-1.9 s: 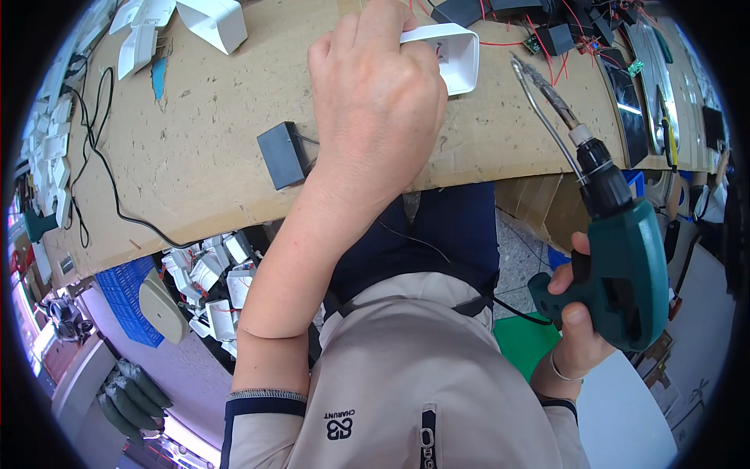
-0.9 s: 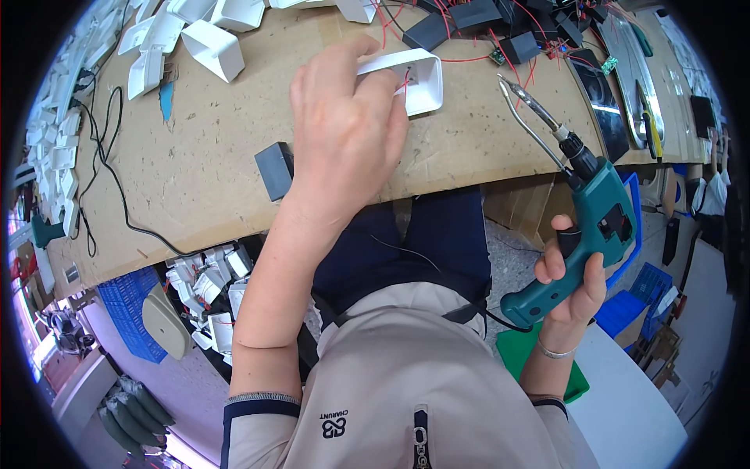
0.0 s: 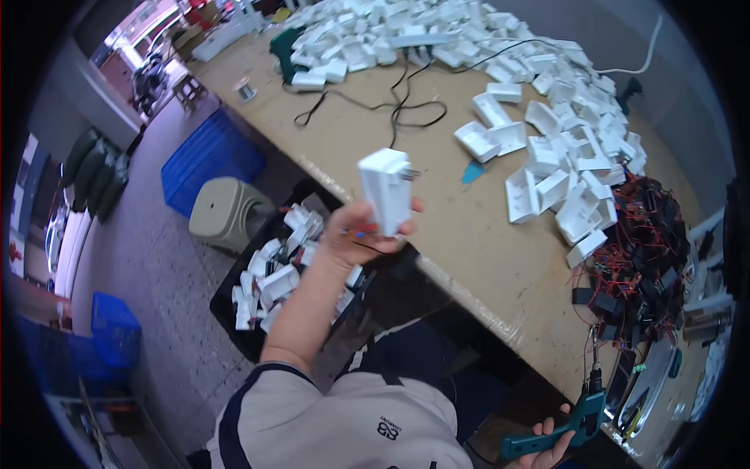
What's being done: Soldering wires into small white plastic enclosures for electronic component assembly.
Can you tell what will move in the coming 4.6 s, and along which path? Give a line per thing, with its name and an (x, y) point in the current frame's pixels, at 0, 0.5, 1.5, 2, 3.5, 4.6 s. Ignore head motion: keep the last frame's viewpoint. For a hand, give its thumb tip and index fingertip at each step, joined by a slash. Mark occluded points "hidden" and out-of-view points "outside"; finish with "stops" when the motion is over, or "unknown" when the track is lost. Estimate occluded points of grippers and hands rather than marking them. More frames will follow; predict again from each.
green soldering gun: (585, 414) (597, 390) (609, 380) hidden (588, 425) (588, 426)
white plastic enclosure with wired component: (386, 190) (236, 270) (224, 283) (224, 283) hidden hidden
white plastic enclosure: (477, 141) (477, 141) (506, 140) (557, 253) (558, 316) (558, 316)
bunch of circuit boards with black capacitors and red wires: (639, 193) hidden hidden hidden (639, 214) (657, 215)
left hand: (365, 205)/(411, 185) (244, 278)/(242, 263) (477, 137)/(481, 120) (537, 237)/(542, 235) (602, 229)/(639, 207) (660, 190)/(666, 185)
right hand: (568, 432)/(571, 412) (585, 408)/(585, 383) (582, 405)/(596, 387) (607, 386)/(610, 355) (571, 445)/(583, 414) (573, 444)/(580, 414)

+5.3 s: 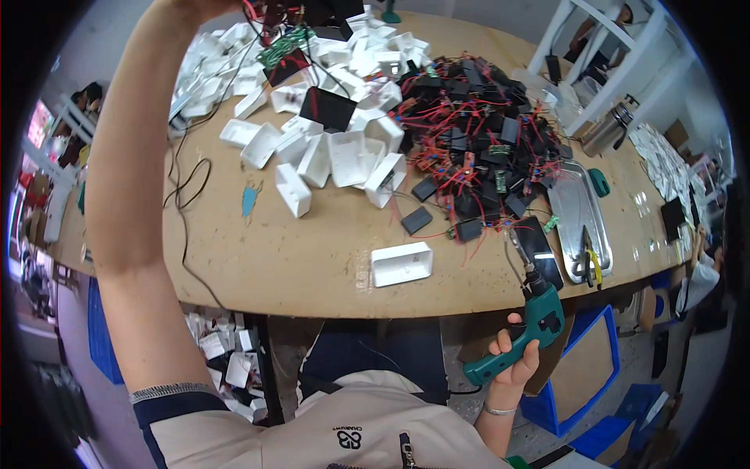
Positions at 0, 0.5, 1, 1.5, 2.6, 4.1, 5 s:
green soldering gun: (541, 314) (531, 305) (521, 305) (511, 305) (500, 302) (460, 278) (466, 277)
bunch of circuit boards with black capacitors and red wires: (302, 35) (245, 199) (242, 204) (233, 203) (248, 201) stops
circuit board with black capacitor and red wires: hidden hidden hidden hidden (237, 174) (306, 278) (308, 279)
left hand: outside (239, 181)/(240, 156) (234, 187)/(235, 174) (276, 177)/(278, 167) (221, 158)/(229, 152) (386, 294)/(388, 288) (394, 291)/(394, 288)
right hand: (537, 343)/(526, 307) (529, 336)/(511, 303) unknown

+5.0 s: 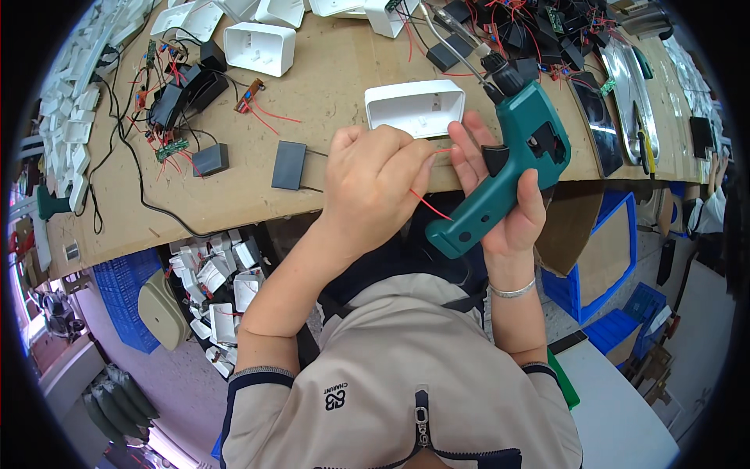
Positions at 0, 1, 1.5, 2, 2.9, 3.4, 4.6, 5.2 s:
green soldering gun: (530, 135) (565, 248) (558, 233) (555, 220) (558, 212) (555, 212) (559, 216) (567, 225)
white plastic enclosure: (414, 108) (424, 106) (428, 106) (432, 107) (432, 108) hidden (431, 107) (431, 107)
left hand: (426, 158)/(428, 152) (419, 125)/(414, 117) (419, 123)/(415, 121) (417, 119)/(415, 120) (422, 121)/(422, 113) unknown
right hand: (537, 167)/(500, 109) (533, 296)/(549, 236) (525, 283)/(545, 222) (521, 269)/(544, 216) (526, 266)/(554, 203) (521, 264)/(551, 200) (525, 270)/(554, 209) (532, 275)/(558, 216)

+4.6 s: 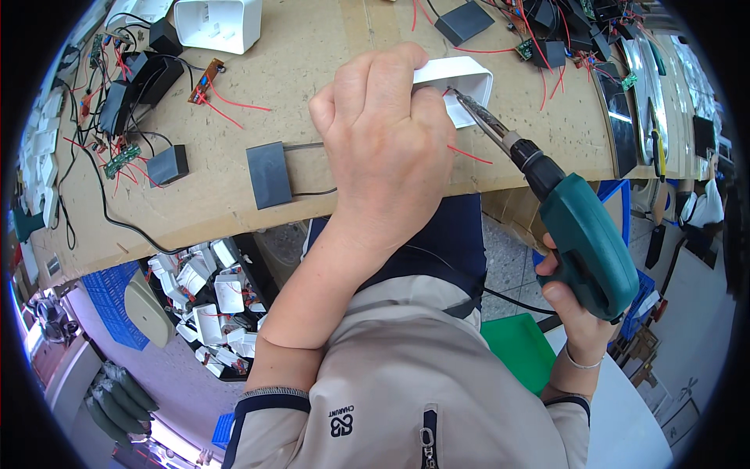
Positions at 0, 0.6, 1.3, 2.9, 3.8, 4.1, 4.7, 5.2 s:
green soldering gun: (580, 231) (588, 242) (578, 223) (592, 253) (615, 262) (617, 262) (615, 265) (610, 262)
white plastic enclosure: (443, 91) (441, 90) (442, 90) (441, 90) (435, 91) (426, 92) stops
left hand: (425, 109)/(420, 108) (424, 103)/(426, 100) (425, 103)/(427, 100) (427, 104)/(429, 98) (431, 130)/(438, 106) (436, 155)/(455, 143) (448, 139)/(464, 137) (437, 133)/(457, 127)
right hand: (538, 289)/(574, 219) (546, 297)/(576, 228) (535, 275)/(572, 209) (551, 309)/(572, 230) (575, 313)/(590, 238) (575, 312)/(592, 234) (576, 313)/(592, 236) (573, 314)/(584, 237)

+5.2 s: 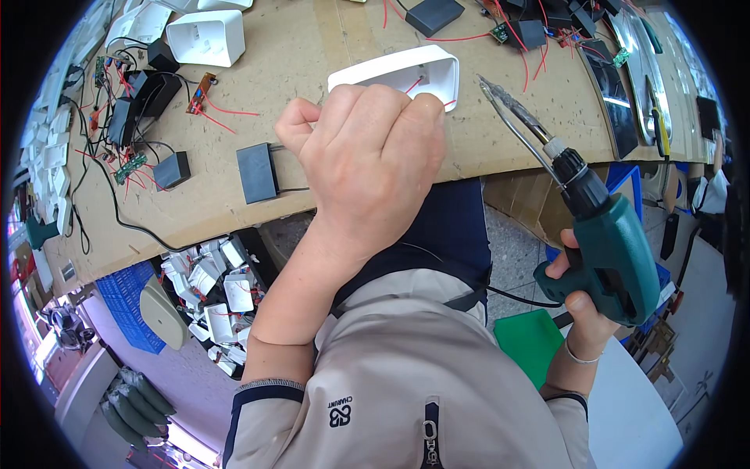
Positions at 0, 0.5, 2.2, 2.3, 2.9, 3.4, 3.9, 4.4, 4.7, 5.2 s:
green soldering gun: (609, 244) (590, 229) (590, 198) (590, 198) (588, 201) (587, 203) (587, 218) (627, 244) (609, 238) (577, 205)
white plastic enclosure: (395, 80) (410, 81) (416, 81) (416, 81) (417, 81) (417, 81) (416, 81) (407, 78) (407, 78) (413, 80)
left hand: (414, 123)/(430, 114) (403, 87)/(404, 86) (405, 86)/(406, 81) unknown
right hand: (570, 301)/(582, 221) (550, 289)/(567, 214) (543, 262)/(577, 183) (542, 263)/(577, 183) (543, 266)/(578, 184) (540, 269)/(578, 188) (543, 279)/(576, 200) (585, 301)/(599, 219) (567, 299)/(581, 217) (530, 264)/(561, 195)

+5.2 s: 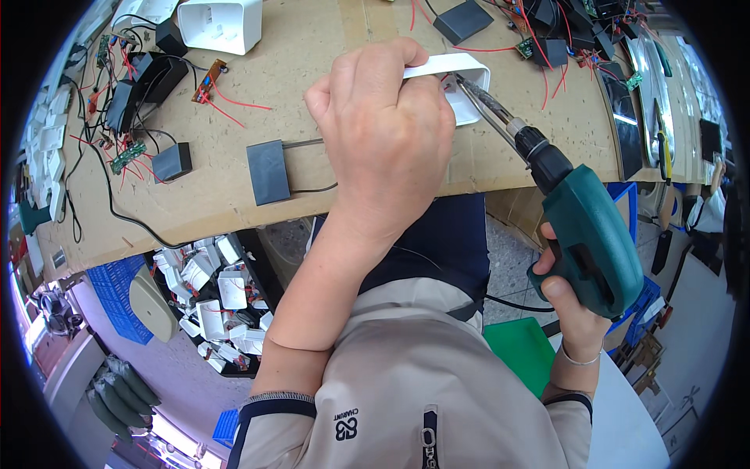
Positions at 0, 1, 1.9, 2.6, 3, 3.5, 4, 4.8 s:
green soldering gun: (586, 226) (586, 226) (585, 225) (610, 262) (620, 249) (633, 222) (633, 228) hidden
white plastic enclosure: (438, 88) hidden hidden (437, 91) (435, 79) (469, 85) (471, 76) (477, 85)
circuit board with black capacitor and red wires: (270, 172) hidden hidden (272, 173) (267, 168) (318, 144) (321, 136) (325, 122)
right hand: (537, 281)/(570, 215) (538, 281)/(572, 221) (537, 280)/(573, 214) (565, 316)/(584, 237) (576, 304)/(593, 224) (594, 249)/(597, 224) (596, 252)/(596, 226) (592, 204)/(634, 155)

